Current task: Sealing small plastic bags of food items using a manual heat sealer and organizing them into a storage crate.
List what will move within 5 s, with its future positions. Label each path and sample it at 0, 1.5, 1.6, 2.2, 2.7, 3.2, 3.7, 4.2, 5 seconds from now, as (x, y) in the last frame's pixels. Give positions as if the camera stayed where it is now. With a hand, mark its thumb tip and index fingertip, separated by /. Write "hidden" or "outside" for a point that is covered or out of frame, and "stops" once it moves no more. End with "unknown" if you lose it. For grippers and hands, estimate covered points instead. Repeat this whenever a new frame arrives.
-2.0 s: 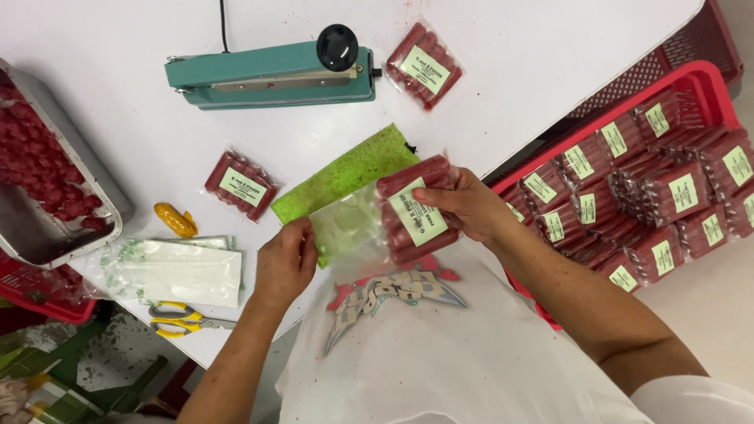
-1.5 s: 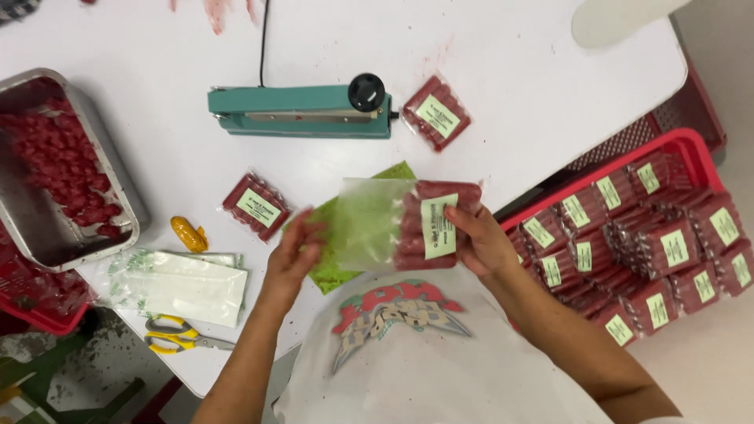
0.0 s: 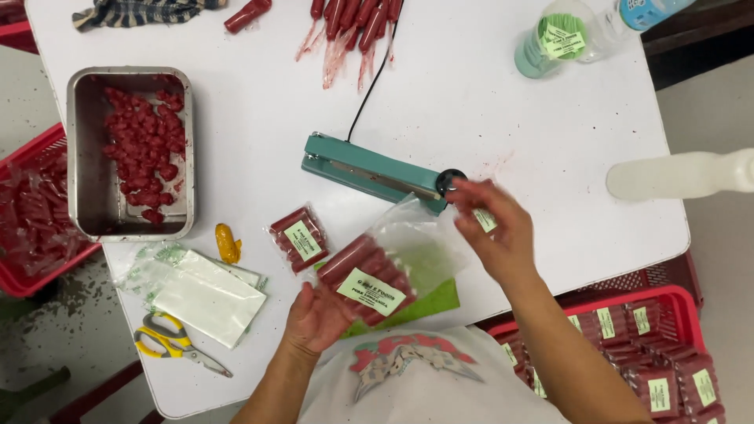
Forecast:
labeled plastic bag of red sausages: (372, 276) (371, 193) (371, 192) (370, 195) (371, 196) (372, 195) (371, 198) (353, 255) (296, 237)
left hand: (310, 283)/(362, 248) (339, 192)/(358, 182) (340, 191)/(359, 181) (339, 196)/(356, 185) (338, 197)/(355, 187) (339, 195)/(356, 184) (346, 200)/(355, 189) (343, 257)/(342, 241) (285, 231)/(251, 229)
right hand: (449, 221)/(451, 189) (429, 168)/(422, 165) (430, 168)/(422, 165) (427, 165)/(421, 165) (427, 164)/(421, 165) (427, 167)/(421, 166) (427, 167)/(421, 168) (370, 247)/(370, 210) (473, 215)/(507, 189)

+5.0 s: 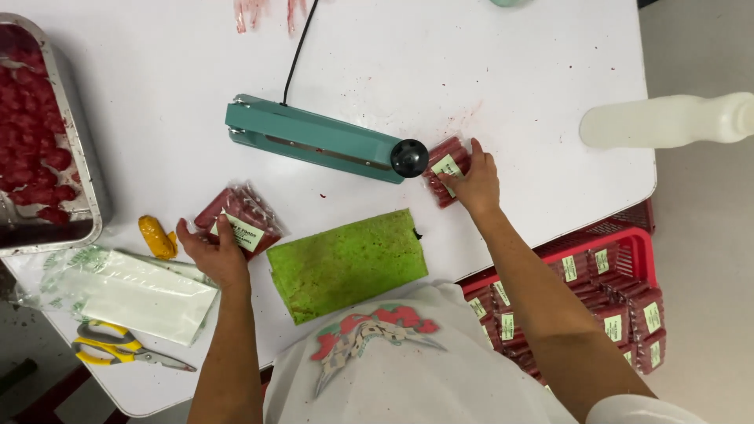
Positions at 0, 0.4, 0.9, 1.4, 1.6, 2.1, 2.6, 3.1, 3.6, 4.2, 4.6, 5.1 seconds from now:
labeled plastic bag of red sausages: (450, 172) (437, 204) (361, 271) (336, 263) (327, 272) (332, 267) (345, 282) (360, 310) (362, 311) (358, 307) (362, 309) (303, 301)
left hand: (222, 218)/(179, 220) (333, 241)/(324, 215) (356, 225)/(384, 228) (311, 245)/(325, 227) (309, 260)/(329, 241) (310, 254)/(324, 235) (319, 268)/(336, 247) (332, 290)/(343, 269) (332, 290)/(341, 269) (333, 290)/(341, 271) (333, 281)/(341, 263) (272, 283)/(281, 266)
right hand: (436, 178)/(473, 146) (440, 203)/(456, 192) (376, 275)/(375, 243) (372, 249)/(372, 193) (392, 249)/(395, 190) (425, 227)/(429, 195) (401, 292)/(405, 228) (447, 267)/(454, 260) (417, 338)/(460, 263) (454, 296)/(471, 243) (432, 275)/(438, 264) (406, 252)/(405, 236)

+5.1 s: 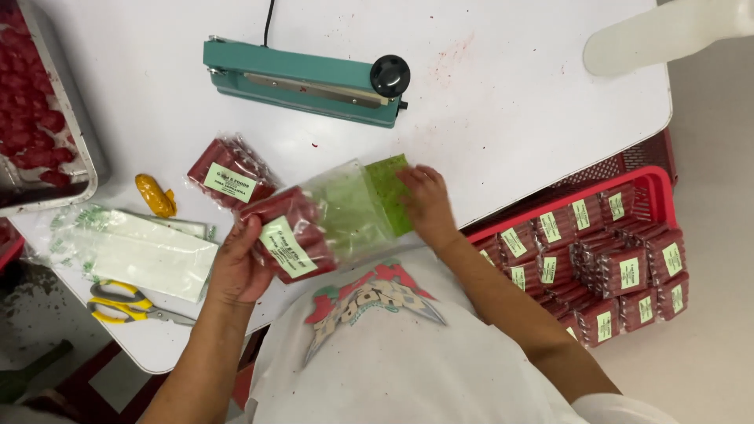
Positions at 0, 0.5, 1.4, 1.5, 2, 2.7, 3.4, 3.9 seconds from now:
labeled plastic bag of red sausages: (295, 233) (324, 242) (333, 256) (326, 251) (329, 232) (310, 226) (319, 223) (334, 226)
left hand: (261, 213)/(270, 198) (295, 224)/(304, 207) (308, 228)/(318, 218) (302, 225)/(312, 214) (299, 217)/(306, 203) (272, 213)/(277, 204) (288, 204)/(292, 198) (303, 205)/(311, 195)
right hand: (405, 195)/(402, 177) (422, 199)/(428, 159) (426, 202)/(417, 203) (450, 195)/(442, 194) (402, 268)/(406, 231) (428, 206)/(438, 200) (433, 207)/(427, 184) (398, 225)/(406, 219)

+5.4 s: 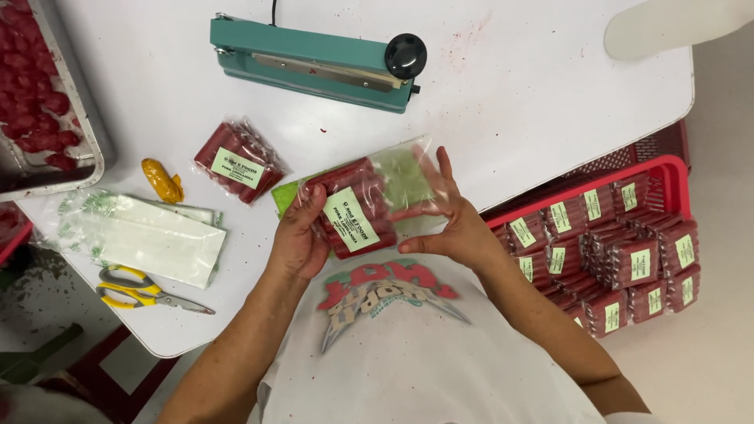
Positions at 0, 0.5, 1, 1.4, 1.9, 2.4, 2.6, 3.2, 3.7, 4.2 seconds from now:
labeled plastic bag of red sausages: (355, 208) (356, 213) (344, 211) (341, 205) (356, 205) (351, 211) (355, 217) (338, 206) (345, 126) (322, 98)
teal heat sealer with black knob: (315, 64) (315, 64) (315, 64) (315, 64) (315, 64) (315, 64) (315, 64) (315, 64) (291, 43) (301, 46)
left hand: (323, 186)/(333, 178) (326, 185)/(332, 184) (310, 184)/(318, 182) (310, 179)/(318, 176) (332, 184)/(338, 174) (322, 188)/(331, 184) (326, 190)/(333, 182) (310, 185)/(318, 177) (317, 111)/(327, 103) (286, 105)/(299, 92)
right hand: (396, 258)/(394, 216) (405, 254)/(406, 244) (446, 228)/(452, 219) (412, 218)/(406, 187) (431, 210)/(469, 138) (466, 175)/(526, 116) (441, 186)/(472, 112) (473, 122)/(483, 75) (352, 38)/(348, 15) (374, 18)/(368, 29)

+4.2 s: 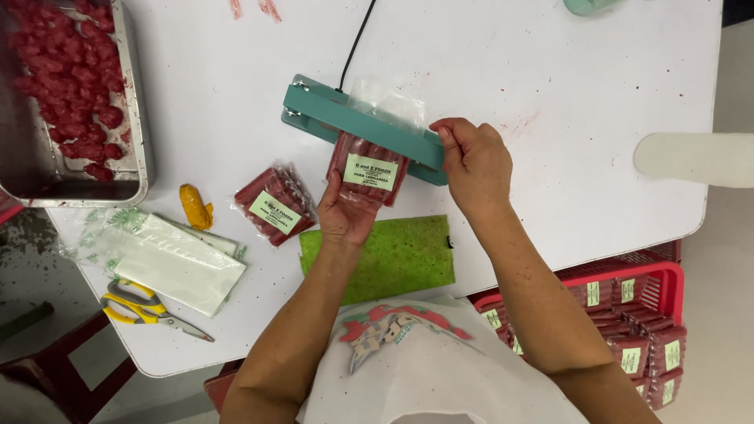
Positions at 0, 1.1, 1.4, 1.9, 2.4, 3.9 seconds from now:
labeled plastic bag of red sausages: (370, 167) (368, 165) (368, 166) (368, 167) (369, 166) (277, 211)
teal heat sealer with black knob: (368, 128) (367, 124) (367, 124) (366, 123) (366, 126) (388, 133)
left hand: (335, 168)/(349, 156) (333, 163)/(353, 154) (333, 162)/(353, 153) (334, 167)/(353, 158) (335, 164)/(354, 154) (257, 209)/(242, 217)
right hand: (447, 129)/(437, 132) (447, 128)/(437, 134) (448, 128)/(437, 133) (446, 128)/(437, 134) (446, 128)/(437, 135) (294, 214)/(310, 185)

